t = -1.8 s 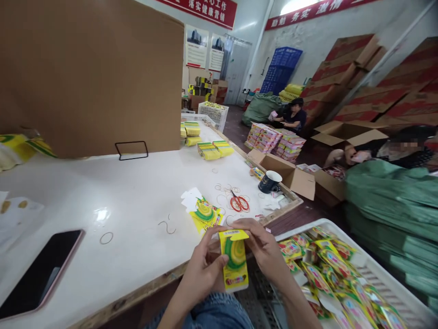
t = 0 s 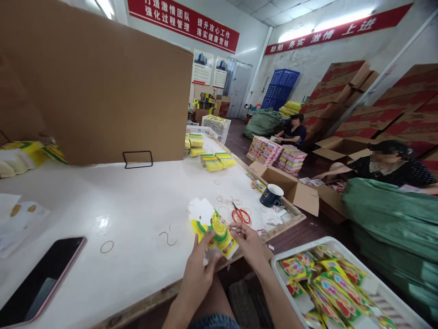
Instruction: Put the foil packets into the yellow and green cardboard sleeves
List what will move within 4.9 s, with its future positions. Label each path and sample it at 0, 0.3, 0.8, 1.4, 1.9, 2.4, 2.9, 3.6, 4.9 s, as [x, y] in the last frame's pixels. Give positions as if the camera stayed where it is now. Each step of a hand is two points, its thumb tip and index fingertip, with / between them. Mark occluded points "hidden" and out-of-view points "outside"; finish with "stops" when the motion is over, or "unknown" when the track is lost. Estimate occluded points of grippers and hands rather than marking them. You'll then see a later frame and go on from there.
yellow and green cardboard sleeve: [221, 234] [210, 250] [210, 253] [210, 256] [206, 275] [211, 260] [222, 260] [227, 269] hidden
yellow and green cardboard sleeve: hidden hidden hidden [197, 220] [197, 220] [197, 220] [197, 220] [197, 220] [206, 225]
left hand: [216, 252]/[215, 233] [208, 244]/[213, 232] [206, 266]/[217, 243] [208, 250]/[215, 237] [207, 250]/[218, 250] [210, 246]/[215, 242] [218, 259]/[210, 230] [226, 267]/[221, 239] [218, 255]/[219, 231]
right hand: [230, 230]/[230, 226] [225, 246]/[223, 243] [222, 249]/[221, 247] [217, 253]/[220, 246] [217, 265]/[215, 249] [217, 256]/[215, 249] [232, 247]/[231, 229] [239, 243]/[229, 239] [278, 242]/[276, 234]

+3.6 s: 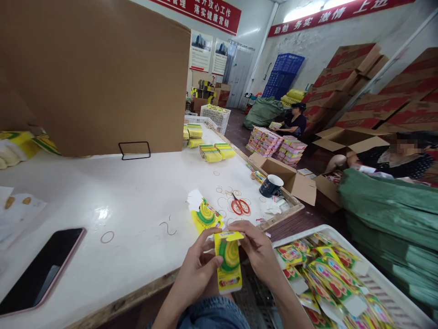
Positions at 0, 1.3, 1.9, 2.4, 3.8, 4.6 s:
yellow and green cardboard sleeve: [205, 214] [207, 217] [219, 223] [212, 234] [223, 258] [221, 252]
left hand: [227, 257]/[222, 230] [219, 245]/[219, 222] [208, 233]/[204, 218] [209, 235]/[214, 223] [220, 255]/[206, 224] [219, 247]/[212, 224]
right hand: [240, 234]/[229, 229] [279, 232]/[276, 224] [232, 227]/[231, 229] [220, 241]/[218, 238] [227, 230]/[225, 229] [222, 237]/[220, 222]

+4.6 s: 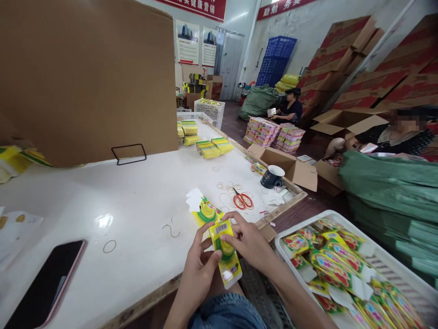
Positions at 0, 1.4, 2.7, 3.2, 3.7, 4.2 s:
yellow and green cardboard sleeve: [205, 211] [218, 233] [232, 261] [227, 248] [230, 254] [228, 255]
left hand: [223, 249]/[214, 224] [209, 233]/[213, 218] [224, 251]/[216, 228] [226, 247]/[221, 225] [228, 247]/[221, 224] [223, 247]/[217, 223]
right hand: [225, 236]/[222, 221] [228, 231]/[227, 228] [230, 228]/[226, 235] [233, 233]/[225, 225] [231, 240]/[226, 223] [229, 230]/[221, 221]

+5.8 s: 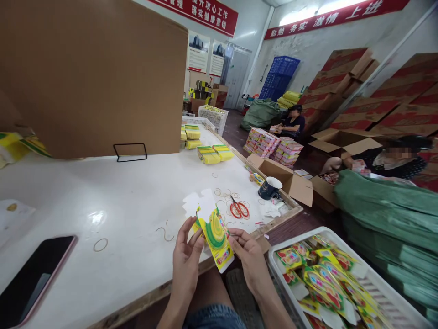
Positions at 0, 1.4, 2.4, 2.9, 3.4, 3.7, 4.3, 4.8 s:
yellow and green cardboard sleeve: [217, 237] [222, 258] [223, 255] [222, 260] [222, 262] [223, 260] hidden hidden
yellow and green cardboard sleeve: hidden [204, 217] [204, 217] [204, 217] [204, 217] [204, 217] [211, 224] [217, 240]
left hand: [202, 235]/[195, 219] [215, 252]/[203, 223] [223, 253]/[217, 231] [221, 253]/[215, 229] [218, 254]/[212, 231] [225, 257]/[220, 233] [213, 254]/[218, 229] [204, 240]/[204, 225]
right hand: [229, 236]/[228, 232] [228, 237]/[224, 219] [227, 243]/[221, 230] [224, 246]/[221, 228] [225, 240]/[221, 231] [224, 240]/[222, 235] [234, 228]/[232, 223] [226, 240]/[223, 238]

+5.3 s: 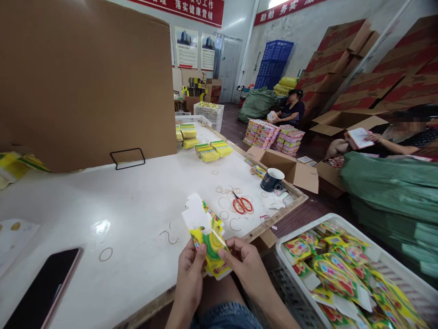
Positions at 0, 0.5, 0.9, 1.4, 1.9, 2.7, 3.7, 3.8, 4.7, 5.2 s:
yellow and green cardboard sleeve: [211, 246] [223, 250] [233, 265] [242, 274] [239, 267] [240, 268] hidden hidden hidden hidden
yellow and green cardboard sleeve: hidden [206, 217] [206, 217] [206, 217] [206, 217] [206, 217] [223, 238] [220, 246] [226, 252] [237, 265]
left hand: [206, 242]/[208, 232] [218, 250]/[200, 225] [228, 265]/[216, 243] [231, 266]/[214, 228] [233, 260]/[225, 234] [230, 261]/[220, 232] [209, 237]/[207, 222] [208, 240]/[213, 227] [219, 247]/[206, 223] [229, 259]/[213, 226]
right hand: [218, 251]/[218, 252] [227, 241]/[225, 222] [231, 244]/[225, 230] [237, 233]/[230, 226] [234, 248]/[228, 231] [233, 239]/[228, 232] [234, 236]/[233, 232] [229, 241]/[227, 238] [227, 239]/[223, 219] [234, 230]/[229, 216]

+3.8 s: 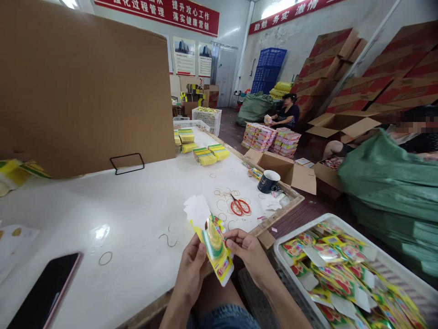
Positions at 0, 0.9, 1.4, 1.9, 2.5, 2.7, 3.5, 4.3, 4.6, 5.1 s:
yellow and green cardboard sleeve: [215, 244] [221, 249] [231, 261] [227, 254] [234, 255] hidden hidden hidden hidden hidden
yellow and green cardboard sleeve: hidden [206, 215] [206, 215] [206, 215] [206, 215] [206, 215] [218, 230] [215, 260] [207, 259] [210, 259]
left hand: [205, 240]/[210, 228] [215, 246]/[203, 224] [225, 257]/[210, 227] [224, 253]/[219, 230] [229, 253]/[223, 231] [226, 245]/[222, 225] [204, 237]/[200, 221] [205, 246]/[216, 238] [202, 246]/[213, 239] [211, 254]/[217, 239]
right hand: [225, 240]/[224, 238] [223, 238]/[220, 219] [230, 230]/[225, 216] [227, 245]/[224, 228] [233, 234]/[229, 231] unknown

